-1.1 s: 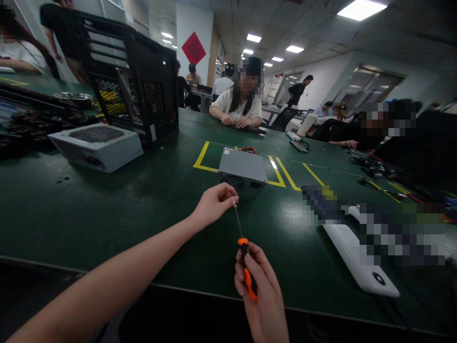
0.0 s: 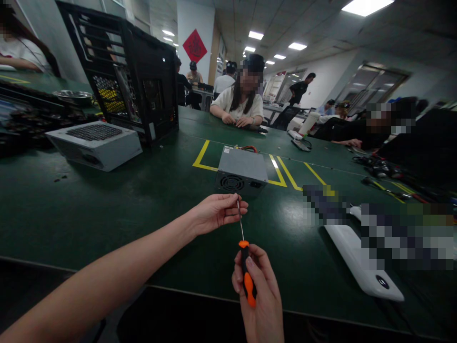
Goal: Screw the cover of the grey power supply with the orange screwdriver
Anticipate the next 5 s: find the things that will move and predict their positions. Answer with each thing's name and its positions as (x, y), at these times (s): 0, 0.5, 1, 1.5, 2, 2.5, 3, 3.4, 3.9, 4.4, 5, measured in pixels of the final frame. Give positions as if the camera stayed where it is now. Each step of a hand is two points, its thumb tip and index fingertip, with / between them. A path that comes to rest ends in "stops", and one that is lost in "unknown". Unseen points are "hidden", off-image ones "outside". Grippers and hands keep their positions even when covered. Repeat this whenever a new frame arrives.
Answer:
orange and black screwdriver: (245, 255) (245, 256) (246, 255) (243, 238) (246, 242) (246, 243) (239, 244) (237, 243) (235, 243) (244, 240) (257, 220)
small metal screw: (238, 198) (238, 201) (240, 201) (244, 193) (245, 194) (245, 194) (231, 194) (229, 195) (228, 196) (240, 193) (253, 187)
left hand: (237, 197)/(240, 200) (238, 200)/(242, 203) (238, 197)/(243, 199) (228, 194)/(235, 195) (217, 195)/(220, 194) (220, 209)/(214, 207) (225, 185)/(227, 184) (229, 192)/(231, 183) (230, 194)/(233, 184) (229, 186)/(232, 186) (232, 199)/(234, 198)
right hand: (249, 256)/(247, 250) (245, 256)/(245, 252) (248, 255)/(246, 252) (246, 237)/(245, 234) (250, 242)/(248, 238) (250, 242)/(248, 238) (241, 243)/(239, 239) (240, 244)/(238, 240) (237, 242)/(233, 239) (247, 238)/(244, 235) (258, 217)/(256, 218)

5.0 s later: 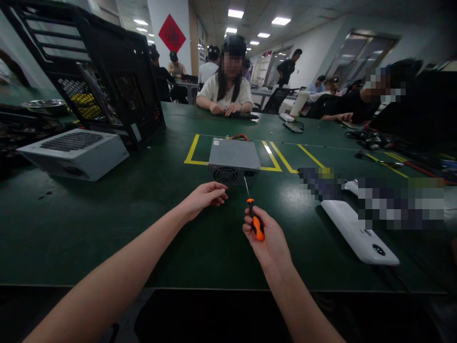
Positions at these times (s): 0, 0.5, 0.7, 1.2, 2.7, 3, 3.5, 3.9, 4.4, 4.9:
orange and black screwdriver: (252, 210) (250, 208) (255, 204) (265, 178) (262, 189) (262, 189) (261, 186) (259, 186) (261, 187) (260, 191)
right hand: (253, 206)/(251, 207) (252, 203)/(252, 202) (258, 204)/(261, 200) (264, 181)/(268, 175) (261, 199)/(262, 189) (260, 202)/(259, 192) (257, 201)/(256, 195) (258, 200)/(256, 192) (259, 200)/(258, 194) (260, 203)/(258, 196)

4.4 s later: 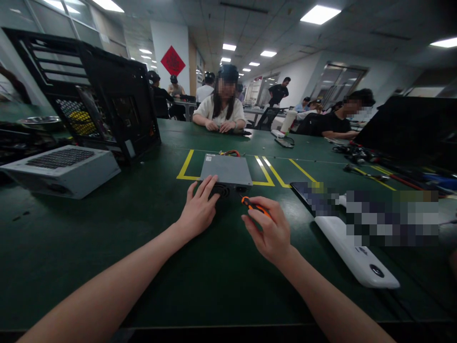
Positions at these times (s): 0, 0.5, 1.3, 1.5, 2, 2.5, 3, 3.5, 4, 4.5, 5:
orange and black screwdriver: (250, 205) (249, 209) (248, 211) (249, 210) (251, 208) (247, 213) (243, 212) (241, 209) stops
left hand: (211, 205)/(221, 197) (212, 206)/(219, 197) (219, 205)/(227, 196) (218, 205)/(230, 195) (219, 204)/(232, 193) (216, 203)/(232, 193) (210, 202)/(224, 193) (211, 202)/(223, 193) (211, 202)/(223, 192) (212, 201)/(222, 192) (213, 199)/(219, 192)
right hand: (248, 219)/(246, 212) (250, 222)/(246, 215) (247, 221)/(247, 217) (249, 221)/(248, 217) (252, 220)/(250, 211) (247, 227)/(245, 224) (244, 223)/(245, 214) (243, 221)/(239, 213) (241, 223)/(235, 217) (242, 222)/(237, 216) (241, 222)/(240, 213)

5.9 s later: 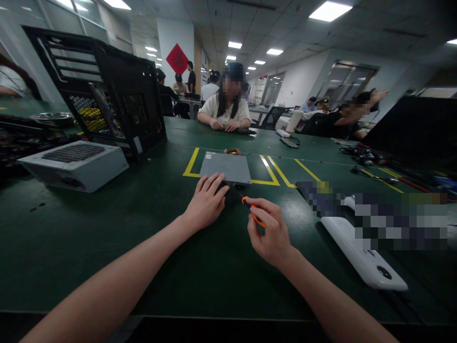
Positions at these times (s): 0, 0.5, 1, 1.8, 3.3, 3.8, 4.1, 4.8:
orange and black screwdriver: (248, 207) (250, 205) (249, 206) (250, 205) (249, 205) (250, 206) (260, 206) (270, 205)
right hand: (251, 218)/(247, 210) (251, 219)/(245, 211) (250, 220)/(245, 210) (251, 217)/(248, 206) (252, 216)/(246, 211) (251, 217)/(249, 207) (258, 215)/(260, 207) (269, 212)/(277, 199)

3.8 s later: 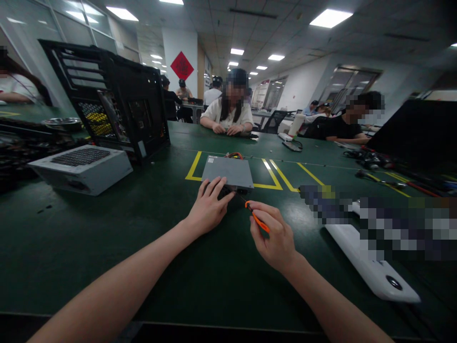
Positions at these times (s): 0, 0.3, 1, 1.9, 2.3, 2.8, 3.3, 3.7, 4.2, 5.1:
orange and black screwdriver: (252, 211) (262, 211) (272, 210) (264, 209) (253, 212) (252, 214) (253, 213) (258, 213) (264, 222) (266, 230)
left hand: (225, 204)/(234, 194) (222, 203)/(234, 193) (226, 203)/(236, 194) (226, 205)/(232, 200) (227, 210)/(230, 207) (225, 217)/(226, 216) (225, 216)/(228, 214) (226, 217)/(227, 217) (224, 197)/(229, 194) (228, 196)/(231, 198)
right hand: (253, 222)/(251, 212) (261, 221)/(262, 212) (271, 217)/(280, 204) (264, 217)/(271, 204) (253, 225)/(247, 221) (252, 229)/(244, 228) (255, 227)/(248, 222) (259, 223)/(257, 216) (268, 234)/(269, 234) (269, 245)/(269, 248)

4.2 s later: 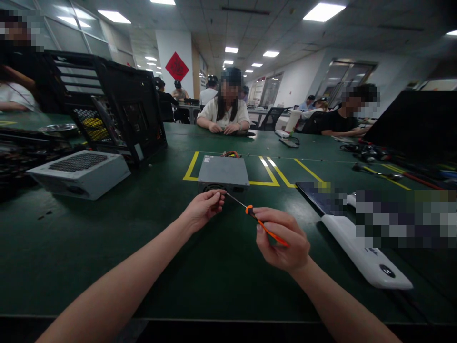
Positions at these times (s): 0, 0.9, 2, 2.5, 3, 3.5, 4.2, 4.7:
orange and black screwdriver: (256, 217) (257, 225) (264, 217) (265, 226) (265, 228) (263, 236) stops
left hand: (220, 195)/(225, 192) (223, 194)/(226, 196) (224, 195)/(226, 197) (225, 196)/(226, 200) stops
right hand: (261, 229)/(259, 228) (261, 239)/(259, 242) (269, 227)/(287, 218) (269, 237)/(289, 228) (269, 242)/(295, 236) (263, 248)/(268, 253) (267, 254)/(270, 262) (266, 255)/(268, 258)

